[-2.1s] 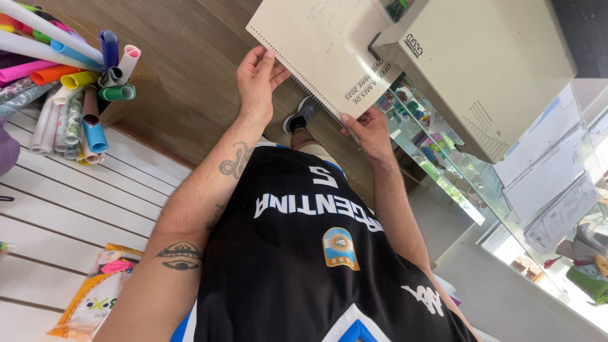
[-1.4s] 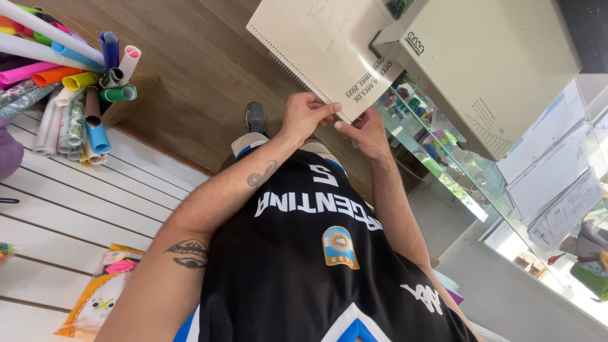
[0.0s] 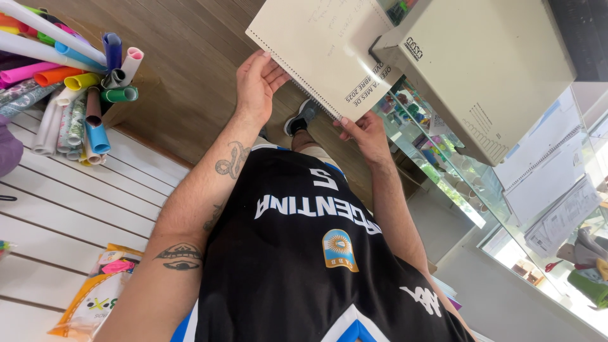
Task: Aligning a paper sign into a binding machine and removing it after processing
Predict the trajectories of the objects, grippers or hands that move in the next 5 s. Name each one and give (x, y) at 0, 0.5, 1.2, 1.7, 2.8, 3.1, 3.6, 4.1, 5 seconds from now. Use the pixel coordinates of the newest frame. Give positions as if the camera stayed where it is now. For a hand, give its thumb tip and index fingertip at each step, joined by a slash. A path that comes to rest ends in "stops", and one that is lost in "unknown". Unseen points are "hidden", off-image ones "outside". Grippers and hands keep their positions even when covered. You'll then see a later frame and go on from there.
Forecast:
left hand: (268, 55)/(273, 52) (278, 45)/(277, 51) (322, 97)/(319, 91) (283, 68)/(280, 58) (266, 57)/(272, 52) (266, 54)/(270, 52) (269, 49)/(274, 49) (268, 47)/(273, 49) (329, 104)/(324, 94)

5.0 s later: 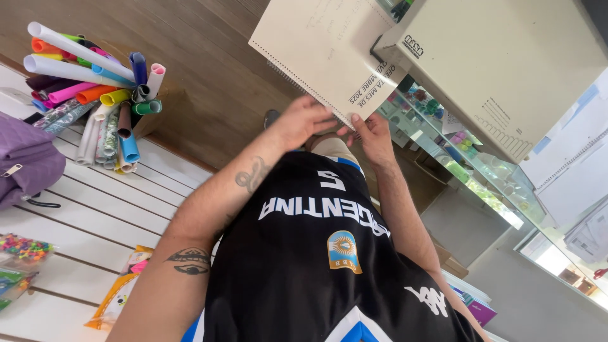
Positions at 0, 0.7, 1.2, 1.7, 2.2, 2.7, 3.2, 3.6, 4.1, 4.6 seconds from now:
spiral-bound cream paper sign: (329, 49) (335, 44) (332, 40) (328, 40) (329, 36) (331, 39) (331, 40) stops
left hand: (334, 106)/(329, 96) (319, 81)/(319, 83) (297, 66)/(291, 64) (270, 59)/(276, 55) (275, 57)/(274, 54) (270, 55)/(273, 52) (269, 54)/(271, 53) (273, 44)/(276, 60) (345, 112)/(340, 108) (327, 93)/(323, 94)
right hand: (351, 113)/(349, 115) (354, 118)/(346, 135) (351, 127)/(349, 131) (352, 117)/(348, 126) (346, 127)/(349, 123) (345, 125)/(348, 123) (347, 125)/(350, 122) (345, 127)/(347, 121) (345, 117)/(345, 124) (345, 117)/(345, 123)

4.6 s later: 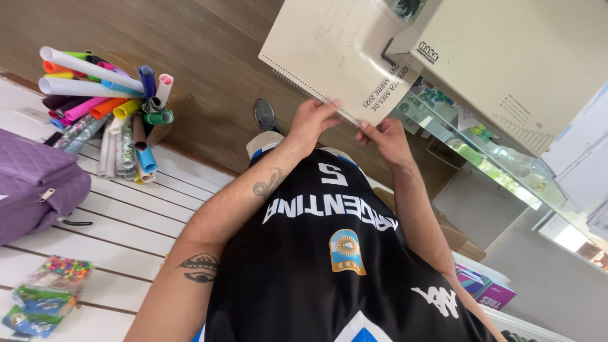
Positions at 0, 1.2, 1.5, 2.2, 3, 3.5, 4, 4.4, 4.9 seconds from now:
left hand: (339, 102)/(336, 102) (282, 64)/(279, 68) (323, 105)/(316, 93) (360, 117)/(351, 117) (297, 85)/(300, 88) (278, 69)/(281, 65) (275, 65)/(277, 66) (280, 63)/(279, 66) (272, 66)/(273, 60)

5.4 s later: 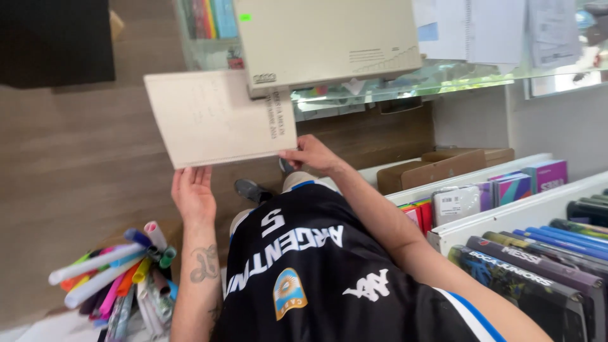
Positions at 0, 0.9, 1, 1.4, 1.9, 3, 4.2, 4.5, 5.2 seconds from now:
left hand: (189, 165)/(187, 160) (193, 161)/(191, 157) (193, 159)/(193, 156) (243, 159)/(242, 153) (283, 149)/(280, 149) (253, 149)/(254, 149) (196, 165)/(194, 158) (196, 170)/(194, 162) (191, 170)/(193, 167)
right hand: (278, 154)/(287, 159) (283, 151)/(288, 154) (284, 152)/(289, 154) (283, 140)/(286, 159) (290, 149)/(295, 154) (282, 154)/(288, 159) (312, 143)/(289, 149) (261, 192)/(244, 177) (237, 151)/(233, 159)

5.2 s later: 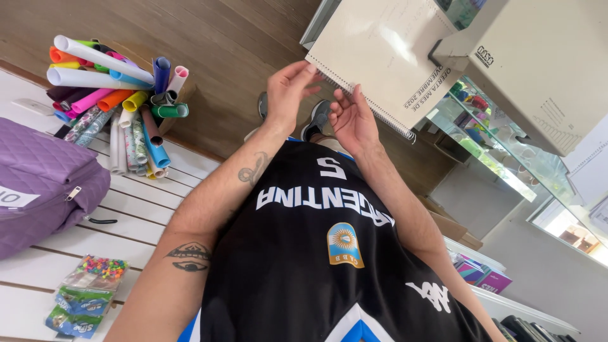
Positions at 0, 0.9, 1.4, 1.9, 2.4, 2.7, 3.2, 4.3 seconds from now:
left hand: (317, 69)/(318, 68) (319, 61)/(319, 61) (330, 74)/(324, 59) (318, 65)/(321, 65) (316, 63)/(318, 62) (315, 63)/(314, 52) (316, 55)/(310, 50) (323, 72)/(320, 67)
right hand: (358, 86)/(345, 90) (354, 85)/(340, 87) (353, 87)/(343, 91) (361, 96)/(349, 93) (376, 103)/(368, 101) (377, 103)/(372, 103) (375, 104)/(371, 104) (373, 112)/(367, 111)

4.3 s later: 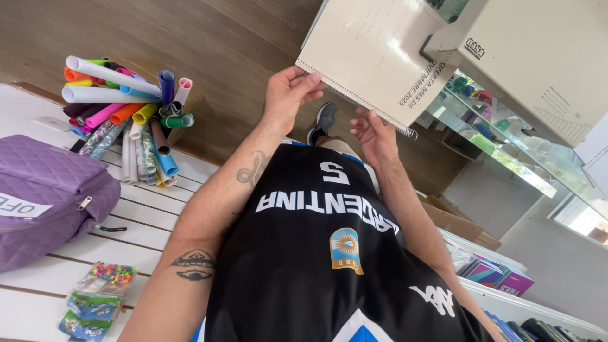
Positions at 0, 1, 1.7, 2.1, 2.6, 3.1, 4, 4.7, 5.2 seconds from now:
left hand: (319, 75)/(317, 71) (368, 105)/(363, 102) (322, 73)/(326, 71) (302, 66)/(304, 62) (302, 65)/(304, 59) (341, 84)/(338, 85) (382, 109)/(375, 110) (386, 115)/(375, 117) (358, 98)/(356, 100)
right hand: (373, 112)/(367, 112) (387, 113)/(380, 116) (380, 105)/(368, 111) (381, 104)/(369, 111) (370, 104)/(368, 102) (377, 99)/(364, 108) (399, 125)/(390, 130) (400, 123)/(392, 134) (397, 117)/(385, 132)

